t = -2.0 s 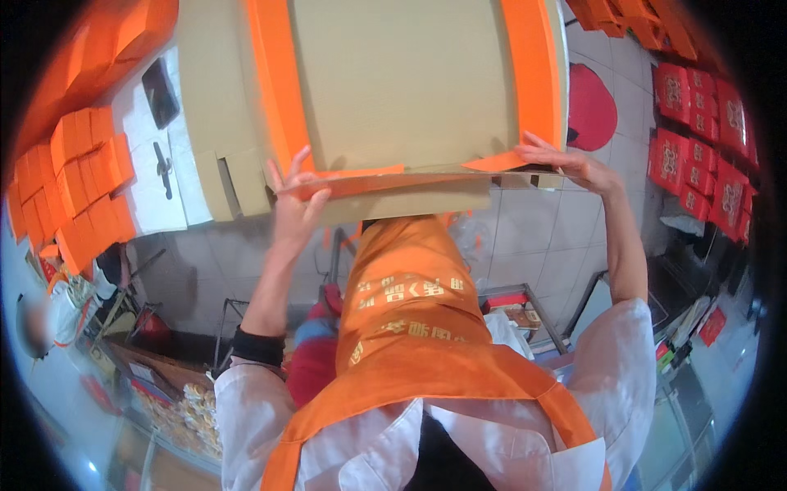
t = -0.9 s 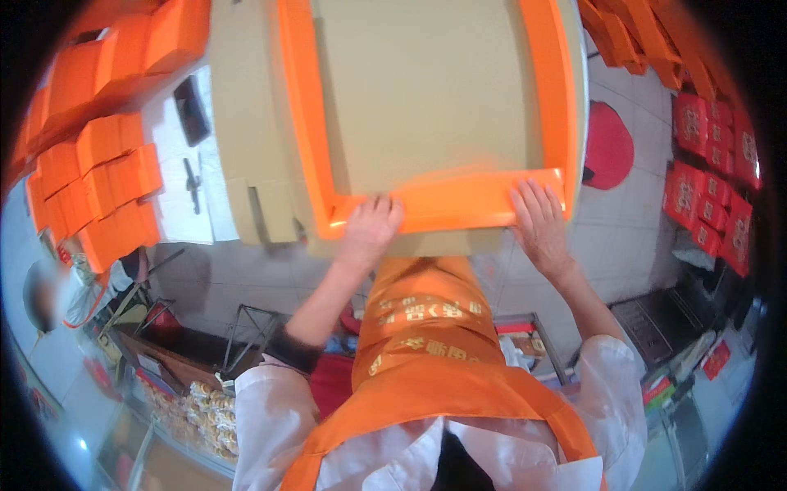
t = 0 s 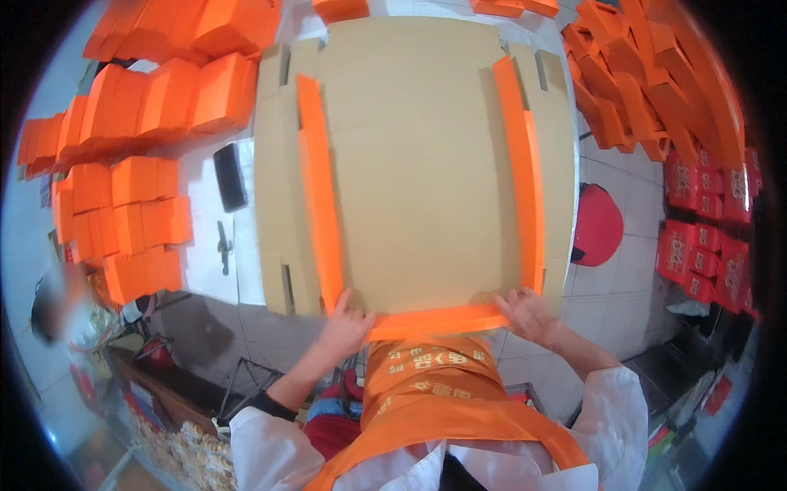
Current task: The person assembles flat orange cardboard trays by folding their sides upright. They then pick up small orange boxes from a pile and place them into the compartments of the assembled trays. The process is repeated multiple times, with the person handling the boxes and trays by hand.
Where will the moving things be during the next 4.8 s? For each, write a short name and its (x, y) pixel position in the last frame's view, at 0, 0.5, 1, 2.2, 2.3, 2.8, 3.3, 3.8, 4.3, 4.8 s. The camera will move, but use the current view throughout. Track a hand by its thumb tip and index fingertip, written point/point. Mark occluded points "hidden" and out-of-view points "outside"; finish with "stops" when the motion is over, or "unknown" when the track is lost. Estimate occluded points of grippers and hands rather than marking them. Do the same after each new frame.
orange cardboard tray: (421, 196) (411, 212) (412, 248) (410, 255) (406, 253) (410, 267) (416, 259) (411, 251) (384, 202) (385, 202)
left hand: (364, 334)/(363, 318) (320, 147)/(295, 132) (332, 169)/(324, 177) (315, 186)/(302, 179) (307, 191)/(297, 185) (296, 200)/(306, 178) (327, 182)/(327, 174) (305, 191)/(302, 177) (287, 163)/(282, 153) (223, 123)/(239, 126)
right hand: (506, 323)/(502, 300) (515, 126)/(531, 117) (497, 155)/(498, 162) (550, 144)/(525, 157) (527, 141)/(508, 156) (480, 201)/(454, 159) (481, 163)/(476, 155) (512, 165)/(504, 147) (502, 133)/(506, 107) (260, 69)/(280, 64)

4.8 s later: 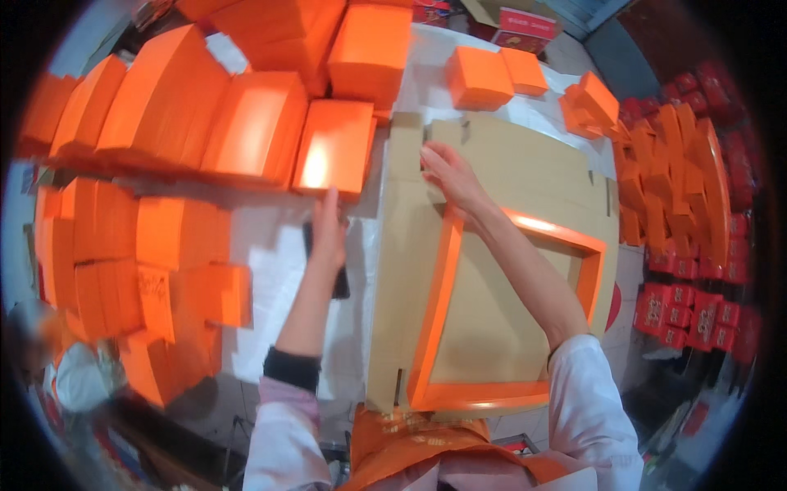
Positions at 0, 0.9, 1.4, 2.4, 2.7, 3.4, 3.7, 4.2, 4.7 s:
square orange box with landscape picture: (477, 92) (476, 99) (522, 146) (527, 302) (530, 294) (472, 293) (471, 298) (477, 308) (462, 313)
square orange box with landscape picture: (482, 71) (480, 74) (588, 138) (575, 335) (575, 357) (557, 322) stops
left hand: (330, 189)/(336, 193) (471, 81)/(462, 84) (532, 168)/(526, 101) (507, 341)/(515, 301) (495, 269)/(490, 238) (445, 317)/(491, 289) (439, 320)/(488, 294) (439, 335)/(480, 306) (362, 343)/(344, 318)
right hand: (425, 151)/(427, 146) (492, 83)/(490, 85) (589, 166)/(569, 145) (585, 340)/(588, 324) (576, 375)/(580, 358) (547, 344)/(547, 338) (552, 338)/(552, 334) (555, 348)/(547, 346) (497, 314)/(485, 306)

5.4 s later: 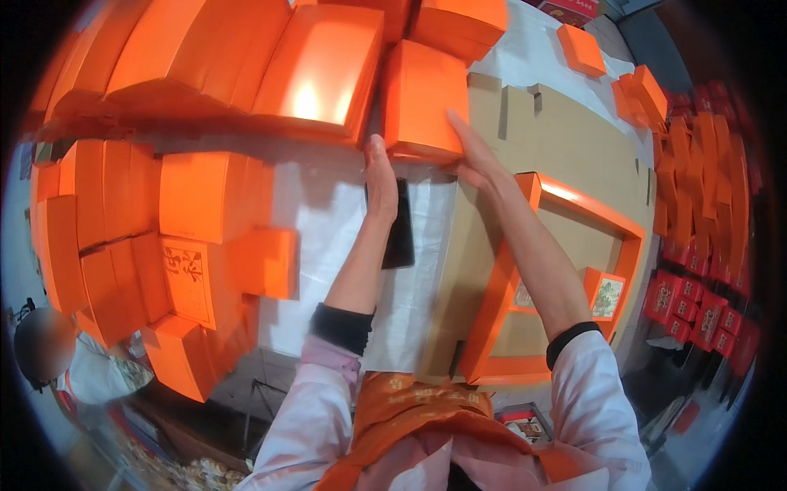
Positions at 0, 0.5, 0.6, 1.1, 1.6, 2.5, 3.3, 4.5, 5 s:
long orange box with picture strip: (427, 96) (572, 269) (564, 293) (594, 332) (602, 286) (629, 281) (591, 298) (589, 286) (585, 283)
long orange box with picture strip: (421, 150) (505, 243) (505, 273) (553, 328) (536, 289) (518, 305) (496, 313) (528, 269) (529, 270)
left hand: (374, 138)/(383, 135) (479, 284)/(470, 227) (490, 296)/(473, 248) (534, 345)/(529, 296) (520, 313)/(503, 281) (506, 322)/(485, 289) (483, 335)/(464, 301) (507, 279)/(505, 265) (505, 277)/(504, 264)
right hand: (452, 110)/(435, 116) (540, 272)/(524, 240) (534, 299)/(515, 272) (578, 370)/(574, 334) (602, 319)/(596, 297) (631, 317)/(628, 294) (593, 267)/(571, 244) (574, 313)/(559, 302) (567, 309)/(558, 301)

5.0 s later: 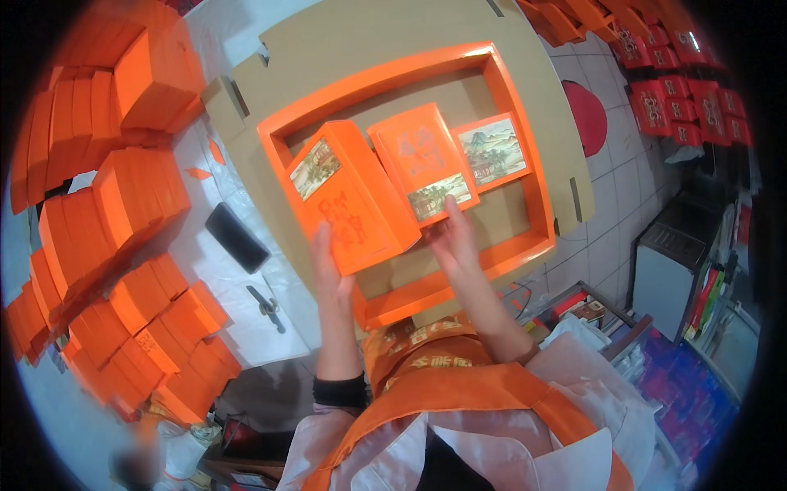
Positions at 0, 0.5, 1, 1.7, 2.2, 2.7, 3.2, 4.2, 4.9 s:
long orange box with picture strip: (424, 163) (403, 127) (390, 118) stops
long orange box with picture strip: (350, 196) (351, 197) (431, 229) (473, 243) (460, 241) (444, 219) (444, 212) (450, 235) (450, 235)
orange box with calligraphy: hidden hidden hidden hidden hidden (186, 396) (186, 396) (194, 387) (389, 313)
left hand: (318, 224)/(328, 208) (326, 225)/(328, 210) (417, 248)/(382, 220) (439, 255)/(426, 196) (451, 258)/(411, 227) (437, 233)/(406, 210) (434, 220)/(405, 203) (196, 404)/(192, 388) (344, 300)/(350, 272)
right hand: (448, 198)/(442, 193) (434, 178)/(419, 181) (473, 241)/(468, 210) (509, 246)/(501, 215) (500, 259)/(492, 247) (483, 247)/(492, 221) (485, 234)/(488, 211) (200, 392)/(204, 358) (406, 256)/(382, 250)

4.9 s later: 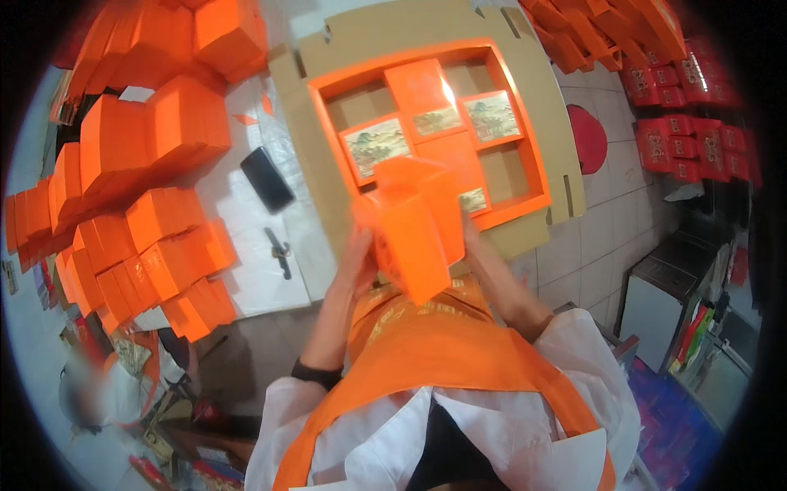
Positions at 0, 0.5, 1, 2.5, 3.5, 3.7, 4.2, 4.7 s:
orange box with calligraphy: (403, 245) (447, 164) (478, 189) stops
orange box with calligraphy: (430, 203) (480, 144) (474, 92) (480, 74) (471, 75) (481, 74) (474, 74) (473, 73)
left hand: (369, 223)/(375, 207) (430, 153)/(405, 145) (449, 89)/(422, 89) (462, 104)/(454, 75) (469, 120)/(455, 95) (475, 97)/(467, 67) (464, 102)/(463, 75) (440, 136)/(431, 125)
right hand: (428, 187)/(406, 190) (490, 154)/(483, 144) (517, 134)/(516, 119) (496, 113)/(501, 89) (490, 88)/(492, 66) (491, 95)/(492, 74) (490, 93)/(494, 74) (488, 196)/(495, 178)

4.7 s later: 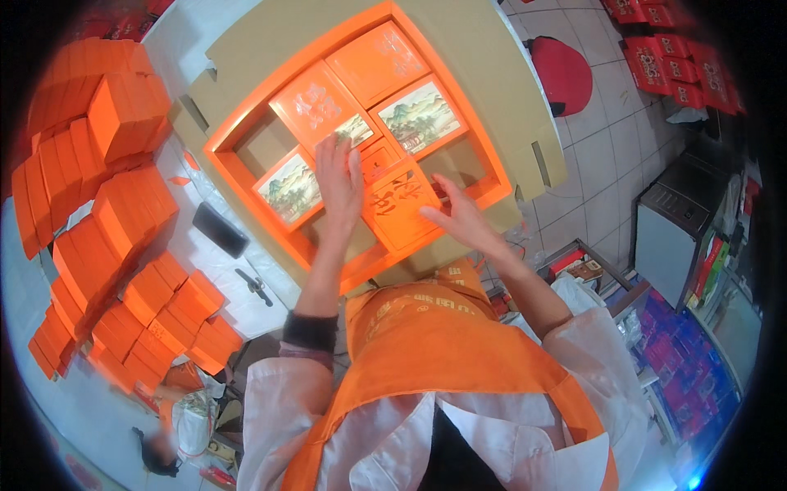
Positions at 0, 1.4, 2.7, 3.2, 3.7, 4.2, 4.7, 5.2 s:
orange box with calligraphy: (403, 206) (459, 164) (455, 170) stops
orange box with calligraphy: hidden hidden (117, 374) (125, 367) (210, 256) (278, 136) (271, 137) (265, 128)
left hand: (356, 151)/(345, 137) (427, 160)/(425, 136) (141, 375)/(133, 398) (137, 406)/(130, 373) (190, 312)/(216, 288) (312, 245)/(299, 223) (319, 233)/(299, 208) (313, 184)/(286, 165)
right hand: (425, 208)/(437, 174) (475, 186)/(478, 205) (289, 210)/(291, 201) (163, 343)/(160, 324) (219, 279)/(223, 256) (277, 144)/(283, 150) (283, 128)/(291, 165) (280, 118)/(279, 147)

